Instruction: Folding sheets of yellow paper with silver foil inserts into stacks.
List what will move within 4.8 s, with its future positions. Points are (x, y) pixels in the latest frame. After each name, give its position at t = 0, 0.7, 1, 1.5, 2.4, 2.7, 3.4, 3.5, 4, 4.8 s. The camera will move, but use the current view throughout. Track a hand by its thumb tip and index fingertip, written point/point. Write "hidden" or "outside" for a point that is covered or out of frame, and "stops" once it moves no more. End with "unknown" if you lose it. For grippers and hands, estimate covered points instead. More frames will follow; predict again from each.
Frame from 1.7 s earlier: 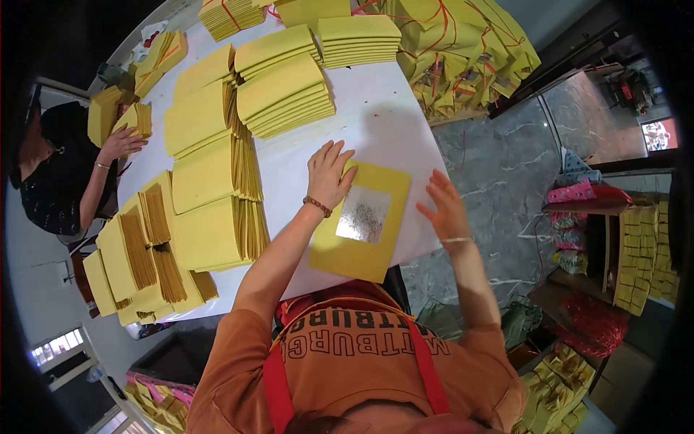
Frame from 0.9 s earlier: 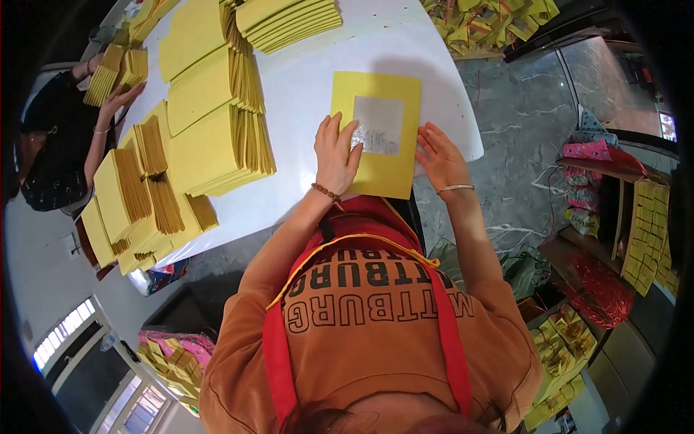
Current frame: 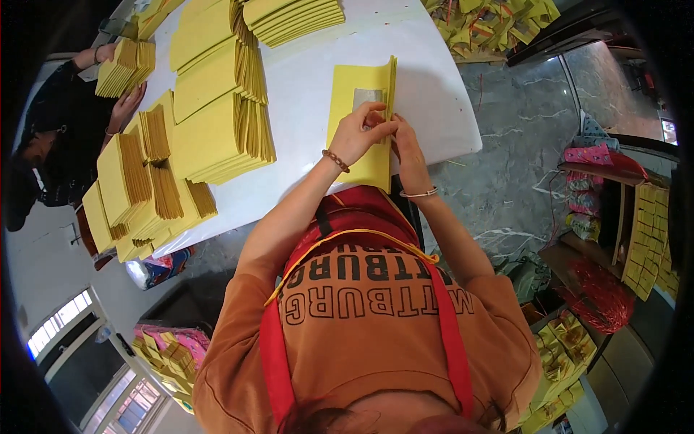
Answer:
stack of yellow foil paper: (358, 119) (345, 94) stops
small batch of yellow foil sheets: (388, 109) (381, 121) (385, 122) stops
left hand: (391, 126)/(384, 110) (376, 121)/(379, 115) (380, 121)/(380, 116) (383, 119)/(384, 116) (388, 124)/(389, 114) (379, 118)/(380, 99) (388, 123)/(384, 103) stops
right hand: (401, 129)/(393, 113) (386, 136)/(395, 111) (384, 140)/(394, 114) (384, 144)/(392, 116) stops

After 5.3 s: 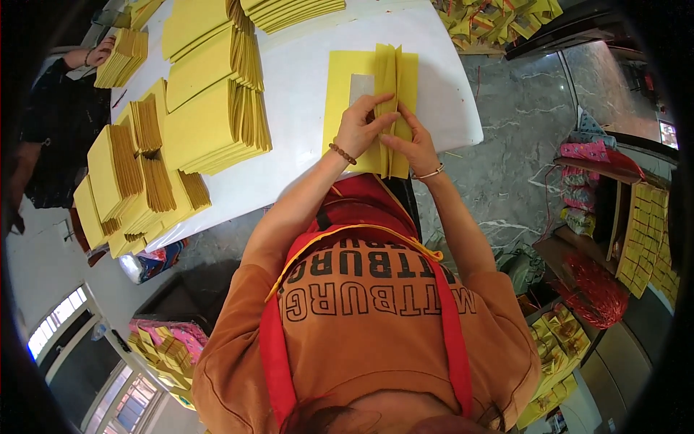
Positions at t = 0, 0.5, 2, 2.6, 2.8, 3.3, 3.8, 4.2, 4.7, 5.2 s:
small batch of yellow foil sheets: (390, 111) (390, 110) (384, 110) (384, 110) (383, 111) (386, 111) (385, 111) (386, 110) (393, 110) (367, 99)
left hand: (391, 115)/(390, 97) (385, 113)/(386, 98) (389, 113)/(386, 97) (386, 110)/(385, 92) (388, 113)/(387, 94) (385, 110)/(386, 92) (390, 113)/(387, 96) (387, 112)/(383, 96) (384, 108)/(380, 88) (358, 75)/(345, 47)
right hand: (385, 137)/(398, 102) (388, 135)/(396, 103) (394, 131)/(397, 102) (393, 131)/(395, 103) (392, 132)/(397, 102) (394, 131)/(396, 103) (392, 133)/(396, 103) (394, 131)/(398, 102) (393, 112)/(391, 100) (399, 116)/(398, 91)

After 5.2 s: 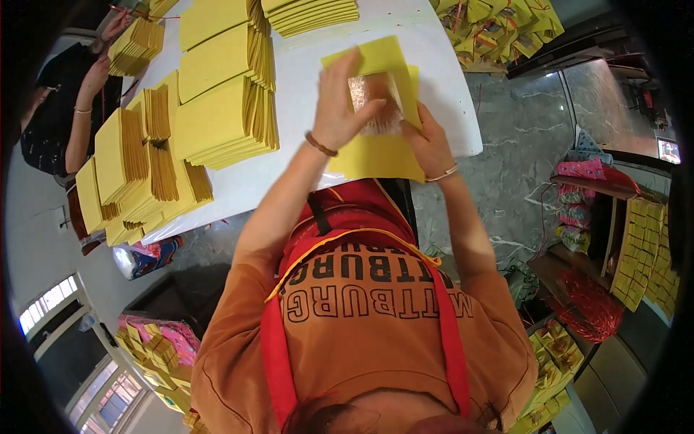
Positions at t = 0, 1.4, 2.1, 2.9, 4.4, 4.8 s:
small batch of yellow foil sheets: (375, 105) (376, 98) (388, 123) (374, 125) stops
left hand: (368, 82)/(358, 54) (333, 105)/(330, 83) (346, 139)/(361, 120) (345, 140)/(341, 138) (392, 138)/(397, 109) (385, 146)/(395, 116)
right hand: (404, 123)/(404, 99) (428, 122)/(421, 110) (412, 167)/(414, 145) (410, 138)/(414, 123) (405, 129)/(408, 118) (395, 136)/(402, 117)

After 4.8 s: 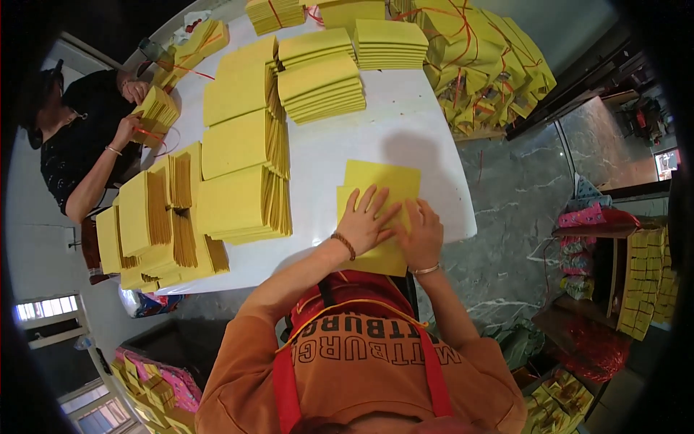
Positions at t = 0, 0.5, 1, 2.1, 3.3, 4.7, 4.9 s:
stack of yellow foil paper: (383, 178) (383, 178) (383, 178) (383, 178) (383, 178) (372, 221) (373, 222)
small batch of yellow foil sheets: (374, 215) (372, 213) (372, 219) (409, 25) (387, 32) hidden hidden
left hand: (388, 232)/(397, 205) (371, 215)/(370, 189) (377, 241)/(380, 206) (379, 45)/(402, 20) (404, 62)/(408, 39) (396, 208)/(394, 194) (395, 209)/(398, 194)
right hand: (396, 225)/(403, 206) (366, 233)/(374, 205) (371, 237)/(378, 205) (397, 219)/(409, 198) (392, 215)/(411, 192) (375, 242)/(392, 213) (376, 234)/(397, 201)

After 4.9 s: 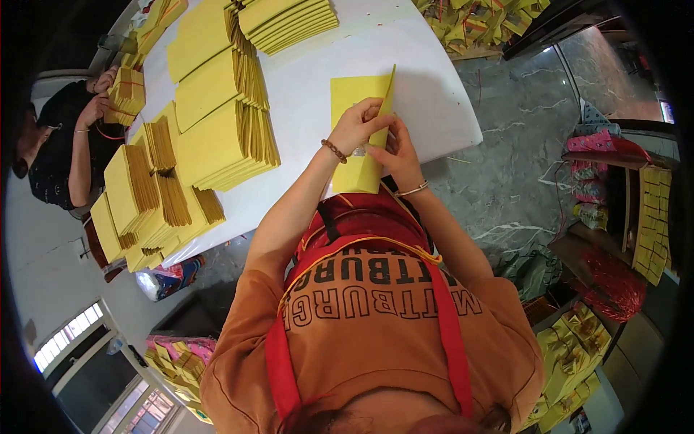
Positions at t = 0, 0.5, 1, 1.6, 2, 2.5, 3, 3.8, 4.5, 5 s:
stack of yellow foil paper: (361, 132) (360, 130) (360, 131) (364, 130) (362, 129) (363, 131) (364, 130) (364, 132) (375, 131) (370, 129)
left hand: (387, 121)/(389, 106) (389, 117)/(387, 108) (387, 120)/(387, 105) (384, 122)/(385, 102) (382, 125)/(387, 108) (387, 122)/(389, 111) (388, 124)/(388, 111) (393, 122)/(388, 110) (383, 123)/(377, 97) (391, 129)/(381, 99)
right hand: (370, 148)/(389, 112) (371, 138)/(382, 106) (375, 148)/(380, 109) (384, 152)/(384, 109) (383, 154)/(384, 112) (382, 156)/(383, 113) (384, 156)/(382, 115) (381, 156)/(382, 117) (404, 123)/(396, 118) (406, 115)/(415, 97)

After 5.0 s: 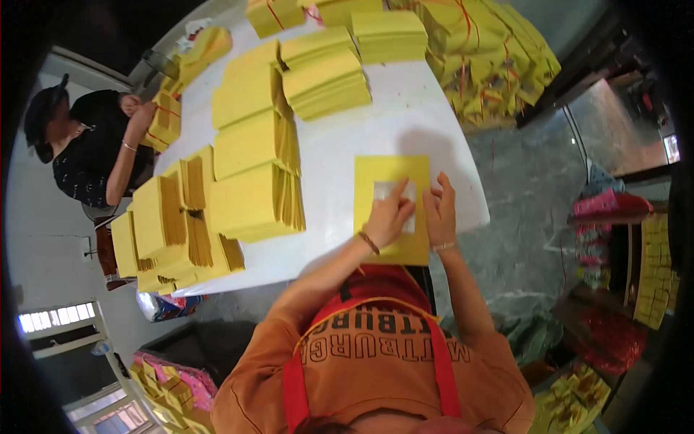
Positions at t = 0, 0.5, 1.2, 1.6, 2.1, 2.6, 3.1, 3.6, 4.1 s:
loose yellow foil sheets: hidden outside outside outside (494, 146) (432, 223) (433, 255) (419, 233) (420, 232)
left hand: (410, 207)/(404, 178) (351, 46)/(352, 39) outside outside (423, 162)/(421, 146) (377, 213)/(405, 187) (422, 243)/(426, 241) (398, 221)/(405, 202) (402, 223)/(408, 219)
right hand: (425, 195)/(434, 178) (436, 209)/(452, 188) (437, 211)/(448, 195) (436, 208)/(446, 193) (503, 182)/(485, 156) (460, 197)/(460, 173) (461, 221)/(447, 211) (463, 202)/(436, 192) (459, 201)/(448, 193)

